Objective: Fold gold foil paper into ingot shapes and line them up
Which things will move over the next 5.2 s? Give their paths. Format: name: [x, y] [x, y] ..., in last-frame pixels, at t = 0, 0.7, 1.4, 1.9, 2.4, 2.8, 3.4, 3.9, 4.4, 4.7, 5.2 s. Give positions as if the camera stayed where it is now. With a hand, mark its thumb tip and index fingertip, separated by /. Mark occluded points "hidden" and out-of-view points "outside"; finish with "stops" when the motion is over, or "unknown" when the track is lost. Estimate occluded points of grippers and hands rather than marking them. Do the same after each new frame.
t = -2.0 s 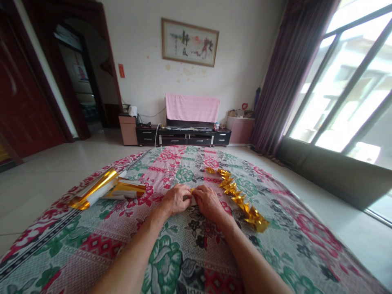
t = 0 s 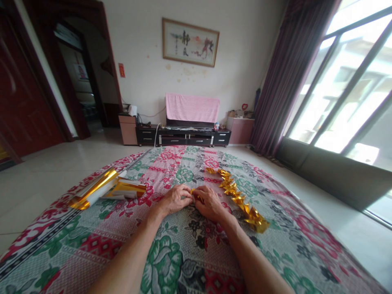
right hand: [196, 199]/[191, 196] [199, 202]/[192, 198] [200, 202]/[193, 198] [200, 202]/[192, 198] [199, 201]/[192, 197] [200, 202]/[192, 197] [198, 200]/[192, 197] [196, 201]/[192, 196] [197, 202]/[192, 196] [196, 201]/[192, 195] [201, 194]/[195, 188]

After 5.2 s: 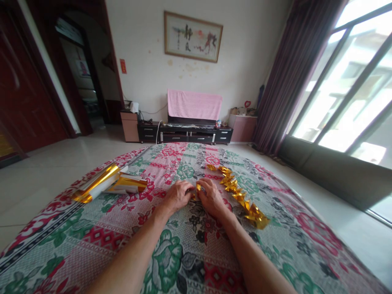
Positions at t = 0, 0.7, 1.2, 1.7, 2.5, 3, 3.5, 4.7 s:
small folded gold foil piece: [197, 191] [197, 198] [198, 199] [197, 201] [197, 202] [197, 203] [198, 204] [199, 201]
left hand: [192, 193]/[195, 191] [192, 192]/[197, 190] [191, 195]/[194, 195] [193, 197]/[194, 199] [192, 199]/[194, 199] stops
right hand: [201, 190]/[195, 184] [204, 190]/[200, 181] [207, 192]/[201, 184] [205, 194]/[199, 190] [202, 199]/[199, 191] [202, 199]/[199, 193] [207, 209]/[198, 209] [205, 210]/[200, 210]

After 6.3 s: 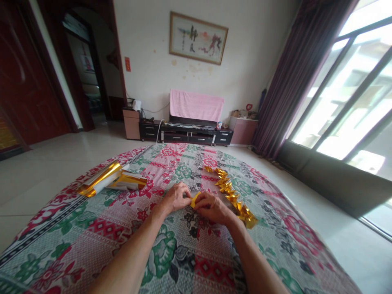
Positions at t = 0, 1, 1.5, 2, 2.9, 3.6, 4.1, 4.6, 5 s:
right hand: [199, 210]/[194, 210] [197, 204]/[193, 205] [197, 204]/[190, 204] [198, 206]/[193, 208] [196, 199]/[194, 204] [195, 199]/[191, 201] stops

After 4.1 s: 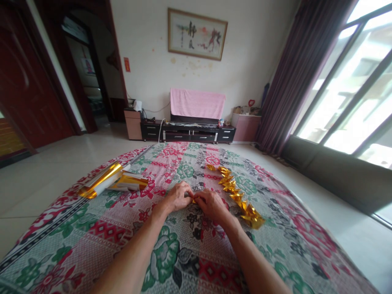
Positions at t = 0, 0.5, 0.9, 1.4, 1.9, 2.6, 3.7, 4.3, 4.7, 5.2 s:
right hand: [198, 198]/[195, 201] [198, 198]/[194, 200] [199, 197]/[194, 198] [202, 200]/[195, 197] [202, 200]/[197, 202] [205, 200]/[198, 201] [202, 199]/[199, 201] [198, 199]/[196, 197] [205, 196]/[201, 192] [203, 196]/[199, 188]

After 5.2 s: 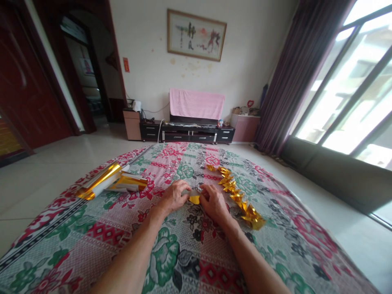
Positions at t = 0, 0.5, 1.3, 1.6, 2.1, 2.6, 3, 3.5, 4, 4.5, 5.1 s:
left hand: [187, 195]/[192, 193] [189, 197]/[192, 194] [186, 193]/[189, 194] [185, 192]/[189, 194] [181, 191]/[187, 194] [180, 193]/[187, 194] [177, 193]/[186, 196] [175, 193]/[184, 194] [175, 193]/[185, 195] [183, 191]/[190, 186] [187, 193]/[190, 188]
right hand: [203, 196]/[199, 189] [203, 196]/[198, 193] [198, 200]/[194, 199] [197, 200]/[193, 197] [196, 199]/[191, 199] [195, 200]/[189, 194] [195, 200]/[189, 194] [196, 200]/[188, 194] [195, 200]/[188, 195] [196, 200]/[188, 194] [205, 195]/[196, 188]

